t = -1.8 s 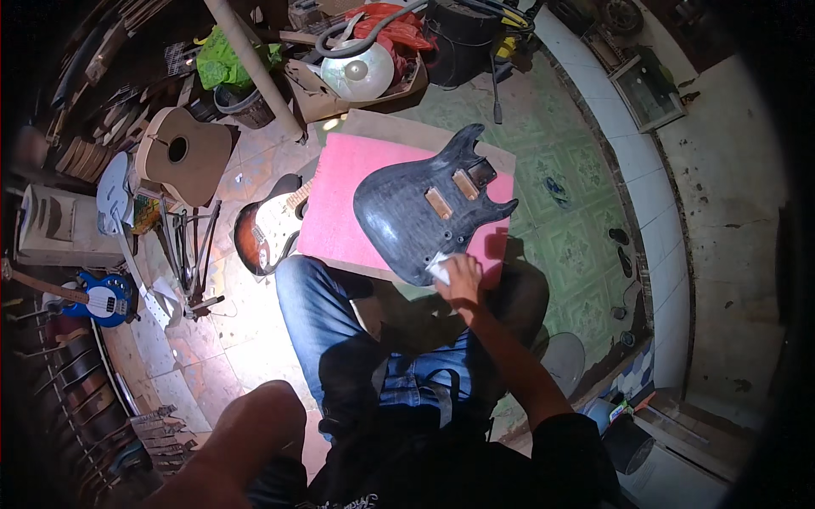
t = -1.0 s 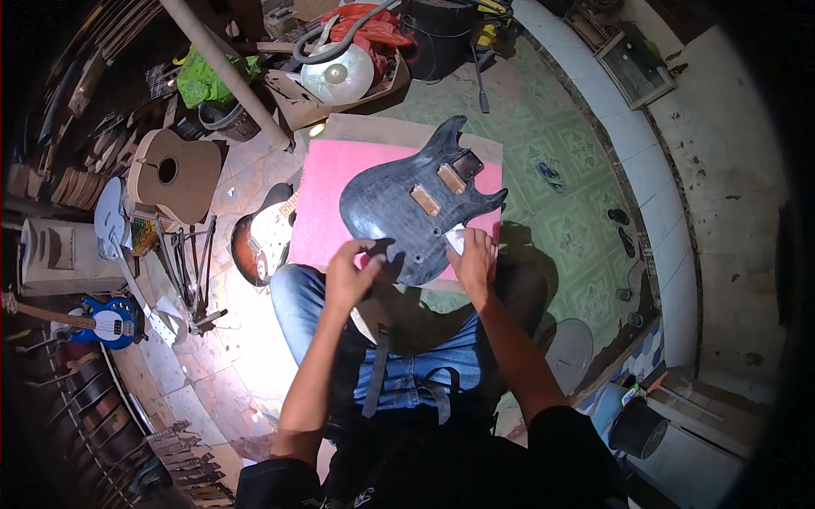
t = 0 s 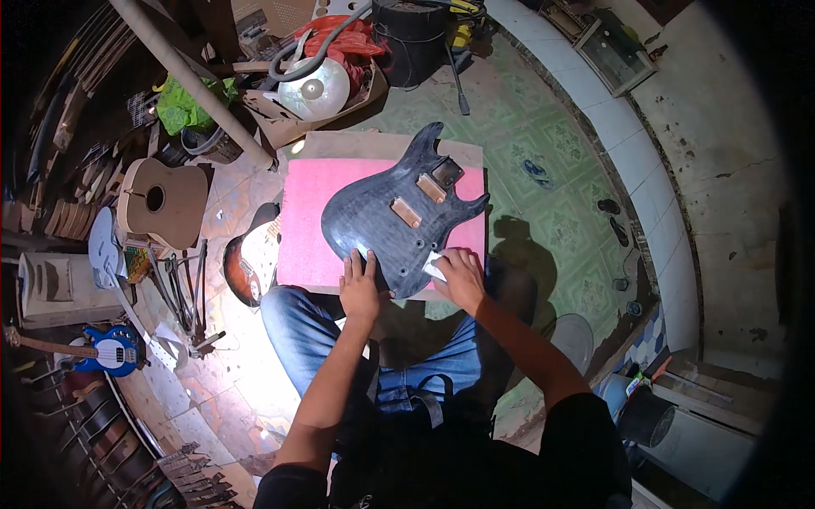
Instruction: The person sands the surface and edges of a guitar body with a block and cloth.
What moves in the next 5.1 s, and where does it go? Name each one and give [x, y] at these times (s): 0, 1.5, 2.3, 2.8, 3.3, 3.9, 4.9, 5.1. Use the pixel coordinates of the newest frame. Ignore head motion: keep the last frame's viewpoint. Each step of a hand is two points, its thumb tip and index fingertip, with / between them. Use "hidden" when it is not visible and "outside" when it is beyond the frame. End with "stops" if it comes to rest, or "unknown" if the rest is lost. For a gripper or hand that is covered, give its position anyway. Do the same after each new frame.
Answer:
white sanding block: [434, 266] [428, 241] [428, 250] [417, 267] [465, 229] [434, 274] [459, 242] [435, 278]
right hand: [441, 277]/[440, 257] [432, 256]/[438, 235] [431, 266]/[435, 247] [427, 282]/[427, 262] [453, 247]/[461, 230] [437, 292]/[435, 275] [452, 262]/[455, 243] [441, 288]/[441, 268]

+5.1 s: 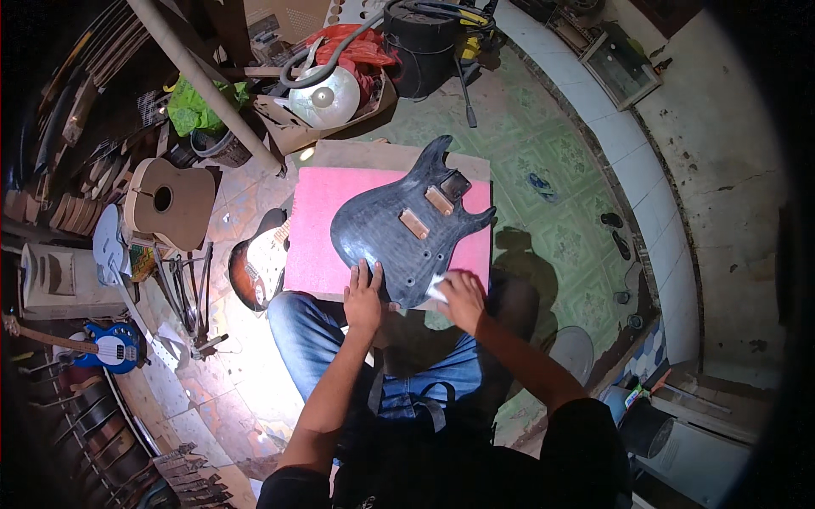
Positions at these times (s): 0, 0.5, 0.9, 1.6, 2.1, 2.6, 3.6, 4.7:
white sanding block: [437, 288] [420, 304] [418, 293] [418, 278] [413, 278] [409, 286] [407, 299] [488, 269]
right hand: [442, 298]/[442, 278] [423, 320]/[422, 301] [424, 308]/[418, 295] [422, 295]/[419, 283] [417, 302]/[411, 288] [413, 307]/[406, 293] [418, 313]/[409, 300] [472, 278]/[487, 266]

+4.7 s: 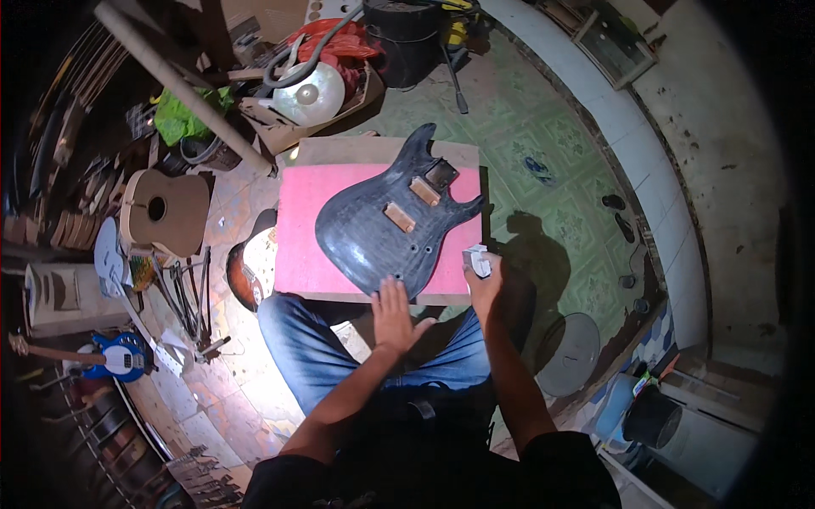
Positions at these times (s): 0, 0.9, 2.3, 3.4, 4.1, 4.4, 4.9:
white sanding block: [479, 261] [482, 257] [451, 236] [470, 219] [477, 215] [481, 211] [426, 303]
grey sandpaper piece: [469, 258] [476, 253] hidden hidden hidden hidden [415, 271]
left hand: [433, 319]/[396, 281] [418, 310]/[416, 277] [428, 295]/[404, 228] [424, 297]/[403, 232] [424, 296]/[403, 232] [425, 295]/[404, 232] [419, 284]/[411, 264]
right hand: [463, 271]/[477, 257] [470, 259]/[485, 252] [448, 247]/[453, 230] [468, 232]/[474, 214] [474, 227]/[479, 209] [477, 224]/[485, 206] [434, 269]/[426, 271]

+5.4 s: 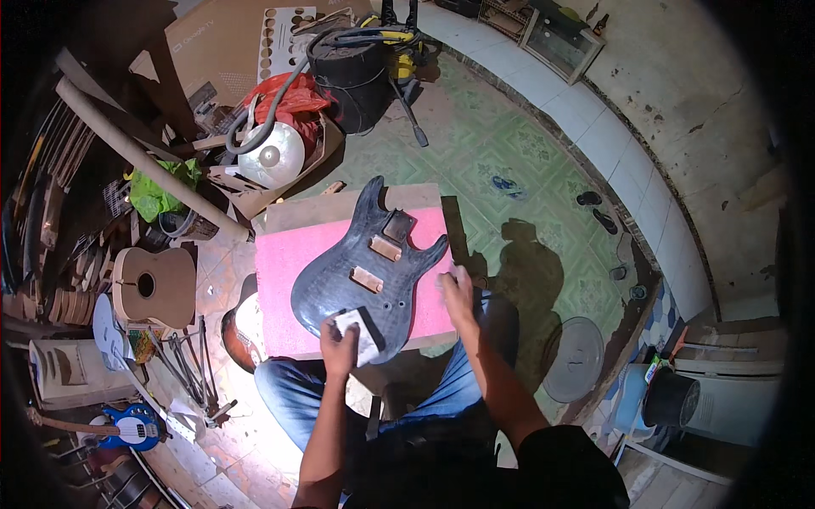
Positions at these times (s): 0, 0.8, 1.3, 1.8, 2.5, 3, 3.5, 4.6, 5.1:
dark grey electric guitar body: [358, 280] [358, 280] [358, 280] [358, 280] [358, 280] [358, 287] [361, 285] [300, 357] [316, 374]
white sanding block: [358, 336] [350, 328] [349, 328] [349, 330] [268, 328] [282, 325] [295, 328] stops
grey sandpaper piece: [450, 270] [460, 236] [442, 257] [415, 277] [452, 246] [456, 242] [466, 240] [422, 311] [410, 369]
left hand: [352, 327]/[341, 314] [343, 321]/[335, 311] [343, 321]/[335, 311] [342, 323]/[334, 314] [275, 324]/[256, 323] [294, 325]/[264, 321] [316, 332]/[298, 322] [242, 312]/[236, 304] [289, 359]/[279, 366]
right hand: [443, 277]/[442, 274] [458, 248]/[455, 234] [449, 271]/[441, 254] [424, 291]/[411, 275] [438, 241]/[442, 248] [436, 243]/[455, 250] [453, 242]/[467, 245] [400, 325]/[394, 279] [407, 386]/[401, 348]

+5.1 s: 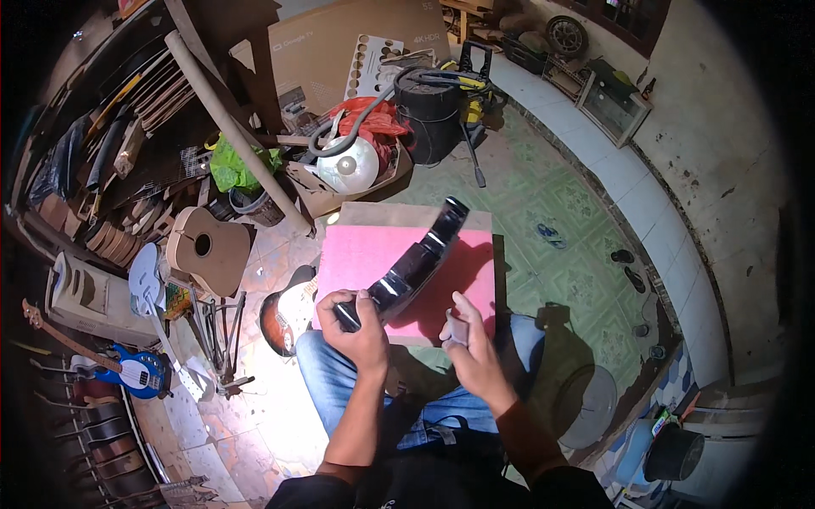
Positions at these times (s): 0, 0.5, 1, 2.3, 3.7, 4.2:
dark grey electric guitar body: [405, 272] [438, 294] [447, 299] [447, 294] [448, 286] [453, 278]
grey sandpaper piece: [455, 331] [410, 335] [436, 351] [430, 316] [431, 306] [438, 296]
left hand: [361, 293]/[350, 298] [394, 338]/[381, 336] [396, 338]/[391, 336] [404, 335]/[403, 330] [395, 322]/[394, 319] [395, 306]/[394, 305]
right hand: [449, 344]/[450, 312] [429, 363]/[408, 333] [440, 381]/[425, 343] [446, 343]/[426, 313] [444, 347]/[431, 317] [453, 339]/[435, 310]

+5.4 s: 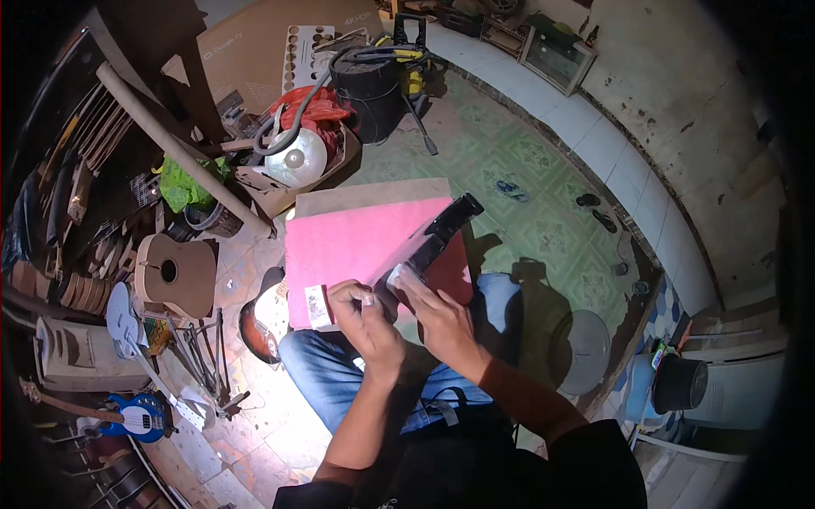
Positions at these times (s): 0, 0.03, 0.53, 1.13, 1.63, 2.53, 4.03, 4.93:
dark grey electric guitar body: [418, 252] [418, 252] [417, 254] [424, 250] [411, 254] [419, 260] [338, 283] [390, 277]
grey sandpaper piece: [401, 276] [402, 276] [397, 284] [414, 280] [392, 313] [402, 305] [409, 245] [349, 303]
left hand: [365, 298]/[365, 297] [365, 296]/[366, 295] [365, 303]/[364, 299] [371, 291]/[371, 288] [350, 300]/[352, 294] [358, 309]/[357, 303] [291, 281]/[250, 297] [294, 299]/[306, 293]
right hand: [423, 310]/[403, 280] [422, 311]/[403, 282] [421, 322]/[397, 284] [431, 320]/[407, 288] [409, 322]/[380, 283] [412, 330]/[393, 284] [390, 277]/[408, 237] [378, 340]/[350, 302]

